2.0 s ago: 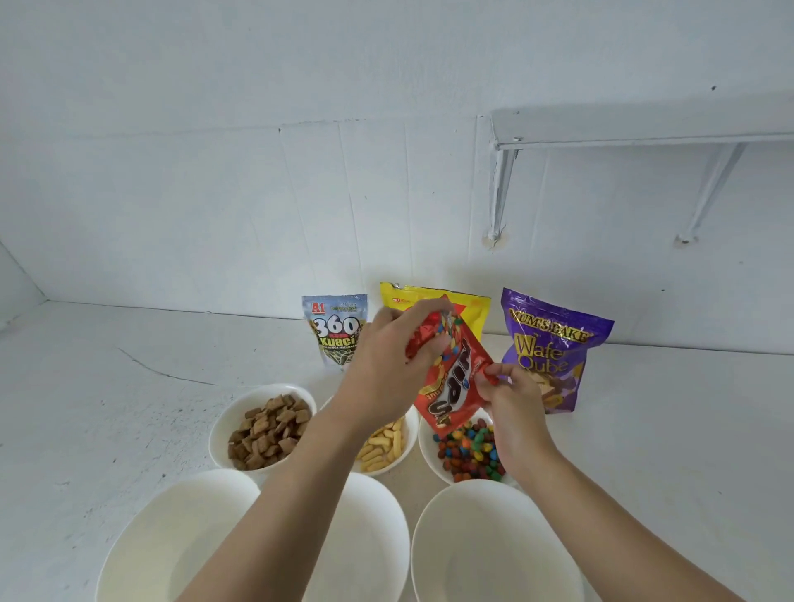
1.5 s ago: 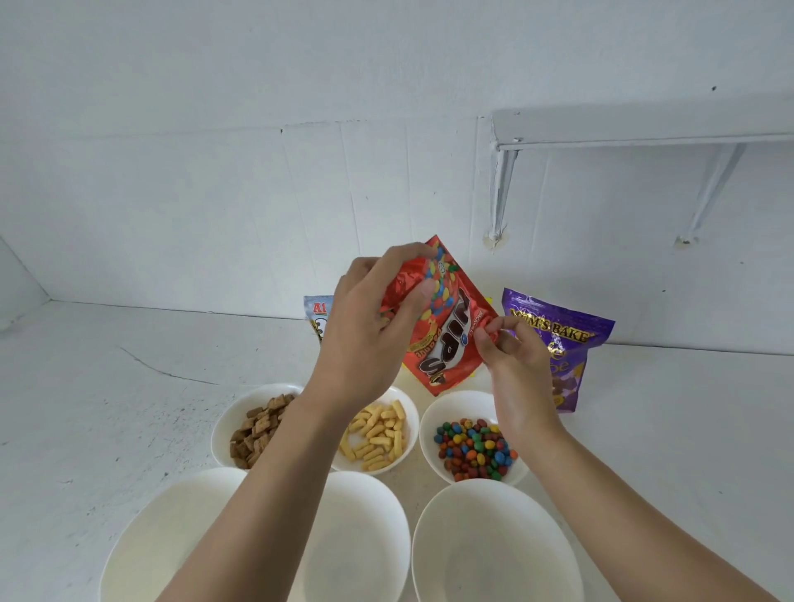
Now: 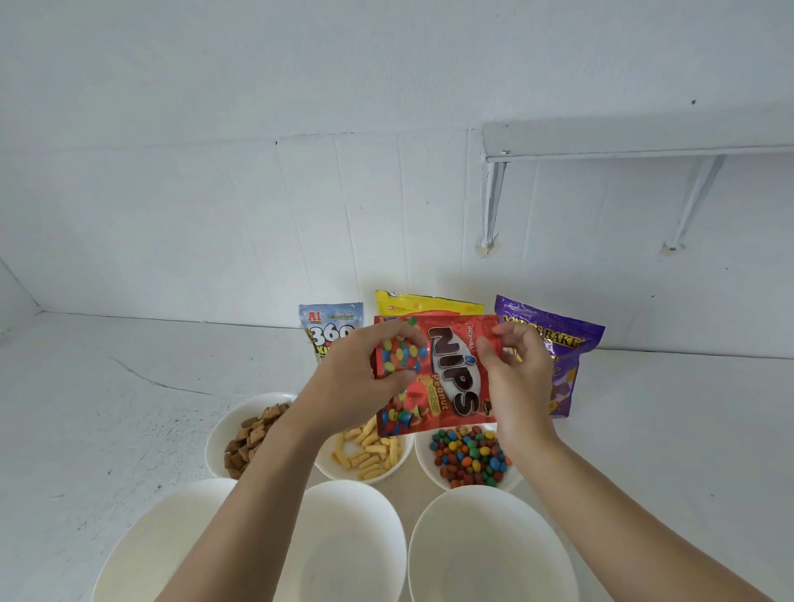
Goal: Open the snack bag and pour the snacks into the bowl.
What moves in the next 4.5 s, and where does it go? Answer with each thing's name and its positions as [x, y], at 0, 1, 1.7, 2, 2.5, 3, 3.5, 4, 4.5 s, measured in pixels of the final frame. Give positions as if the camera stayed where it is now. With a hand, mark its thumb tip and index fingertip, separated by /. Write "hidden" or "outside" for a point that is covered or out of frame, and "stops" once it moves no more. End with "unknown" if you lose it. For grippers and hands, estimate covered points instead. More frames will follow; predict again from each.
red Nips candy bag: [437, 372] [394, 380] [288, 441] [25, 534] hidden outside outside outside outside
left hand: [414, 365]/[426, 341] [376, 420]/[362, 402] [235, 417]/[230, 400] outside unknown
right hand: [482, 335]/[492, 328] [432, 355]/[434, 334] [313, 393]/[293, 386] [104, 440]/[73, 451] outside outside outside outside outside

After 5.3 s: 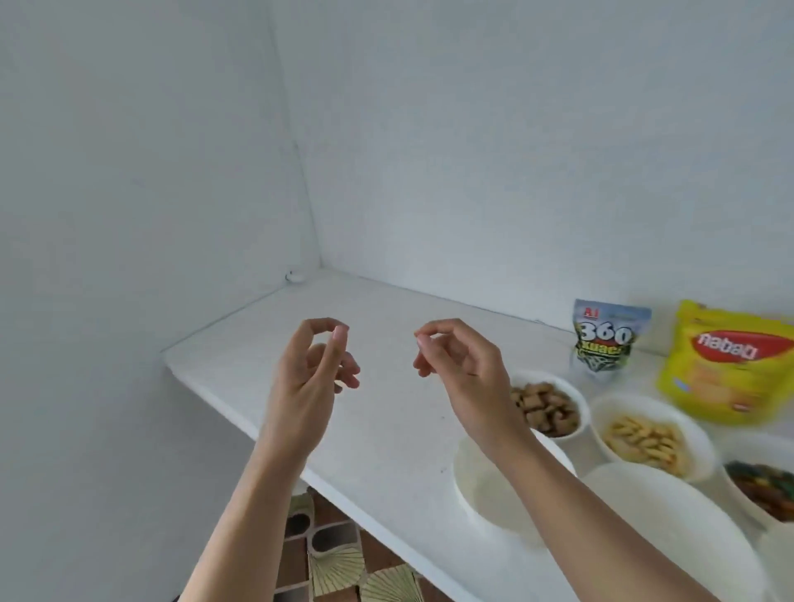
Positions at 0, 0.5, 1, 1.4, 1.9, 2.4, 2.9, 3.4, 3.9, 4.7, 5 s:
blue 360 Kuaci sunflower seed bag: [605, 339] [605, 339] [596, 347] [591, 352] [547, 303] [448, 309] [417, 356] [419, 381] [419, 384] [416, 391] [418, 391]
left hand: [342, 329]/[350, 335] [570, 286]/[573, 296] [591, 298]/[595, 306] [580, 310]/[591, 309] [536, 258]/[550, 248] [427, 268]/[436, 254] [392, 324]/[399, 314] [402, 347]/[397, 335] [403, 339]/[404, 339] [393, 346]/[392, 351] [394, 354]/[392, 357]
right hand: [423, 340]/[417, 345] [640, 310]/[636, 312] [623, 315]/[620, 310] [623, 318]/[617, 314] [588, 264]/[586, 252] [477, 269]/[477, 253] [436, 323]/[437, 302] [440, 346]/[434, 330] [422, 334]/[423, 332] [393, 344]/[397, 344] [393, 345]/[396, 344]

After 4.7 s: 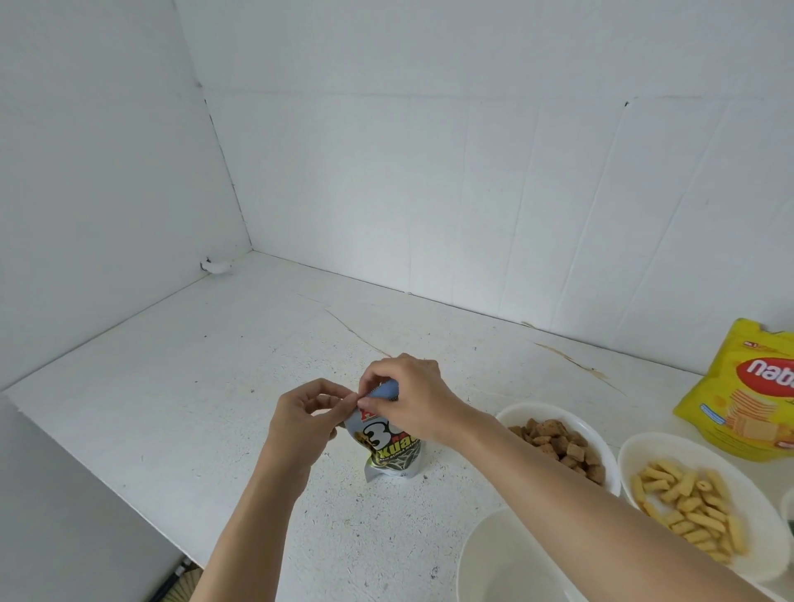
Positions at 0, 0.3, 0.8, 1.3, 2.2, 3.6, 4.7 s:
blue 360 Kuaci sunflower seed bag: [386, 434] [389, 436] [392, 440] [401, 440] [403, 442] [406, 436] [417, 436]
left hand: [355, 396]/[354, 404] [358, 412]/[354, 414] [362, 411]/[370, 423] [372, 409]/[369, 413] [371, 414]/[379, 421] [393, 404]/[402, 405] [408, 391]/[424, 389]
right hand: [355, 394]/[360, 393] [355, 396]/[360, 395] [365, 393]/[366, 400] [374, 398]/[377, 404] [369, 399]/[378, 406] [399, 405]/[403, 398] [419, 408]/[427, 401]

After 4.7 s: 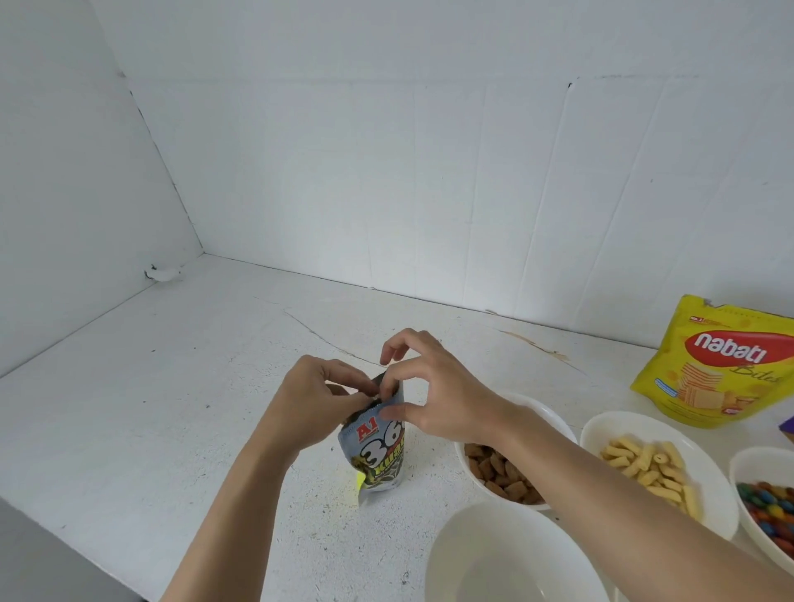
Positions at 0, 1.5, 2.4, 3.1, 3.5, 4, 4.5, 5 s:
blue 360 Kuaci sunflower seed bag: [376, 443] [371, 446] [347, 466] [411, 377] [440, 406] [456, 506] [441, 539] [418, 533]
left hand: [366, 396]/[381, 393] [332, 388]/[354, 386] [309, 359]/[340, 359] [370, 422]/[364, 356] [406, 452]/[394, 391] [382, 516]/[378, 488] [363, 552]/[364, 513] [351, 513]/[358, 490]
right hand: [377, 414]/[384, 406] [360, 417]/[387, 424] [343, 410]/[356, 422] [440, 291]/[445, 313] [478, 301]/[489, 332] [518, 424]/[520, 423] [508, 448]/[520, 435] [489, 484]/[496, 457]

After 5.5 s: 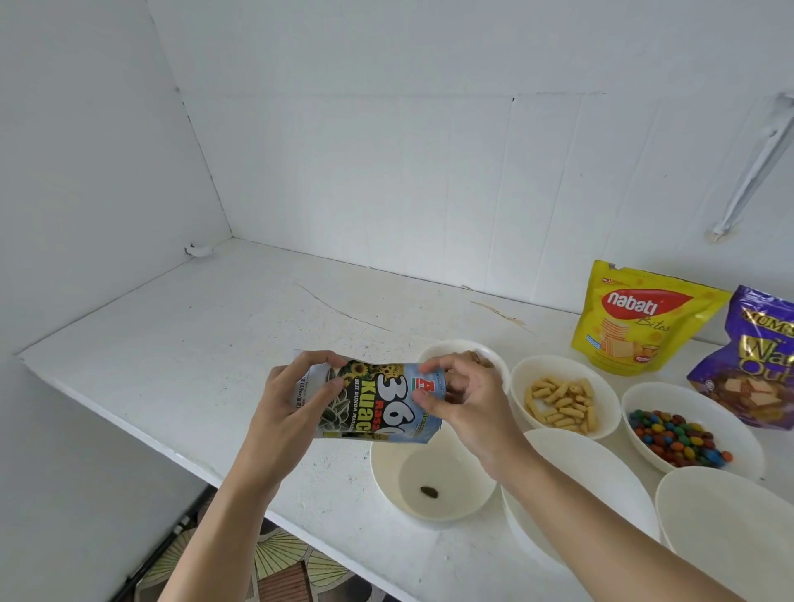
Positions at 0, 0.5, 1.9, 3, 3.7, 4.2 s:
blue 360 Kuaci sunflower seed bag: [371, 400] [372, 411] [371, 350] [374, 337] [383, 372] [384, 369]
left hand: [336, 373]/[343, 358] [332, 372]/[339, 357] [328, 290]/[342, 277] [326, 271]/[341, 257] [351, 307]/[353, 297] [365, 305]/[364, 295]
right hand: [413, 394]/[422, 376] [418, 403]/[423, 384] [431, 353]/[433, 335] [433, 344]/[433, 327] [433, 385]/[438, 371] [433, 394]/[440, 378]

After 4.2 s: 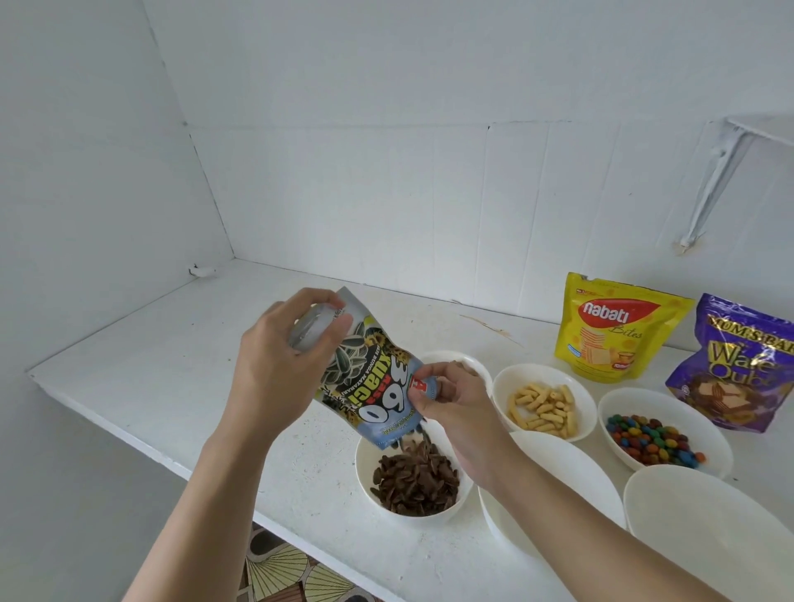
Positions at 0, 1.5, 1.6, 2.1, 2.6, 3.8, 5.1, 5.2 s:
blue 360 Kuaci sunflower seed bag: [361, 371] [391, 290] [393, 310] [409, 401] [393, 338] [326, 435] outside outside
left hand: [341, 312]/[340, 304] [378, 244]/[379, 204] [381, 270]/[392, 239] [391, 356]/[407, 325] [346, 290]/[359, 266] [336, 513]/[284, 440] outside outside
right hand: [410, 396]/[415, 381] [407, 308]/[419, 292] [408, 326]/[420, 308] [411, 399]/[408, 395] [408, 405]/[409, 389] [367, 401]/[373, 377] [110, 588]/[86, 596] outside

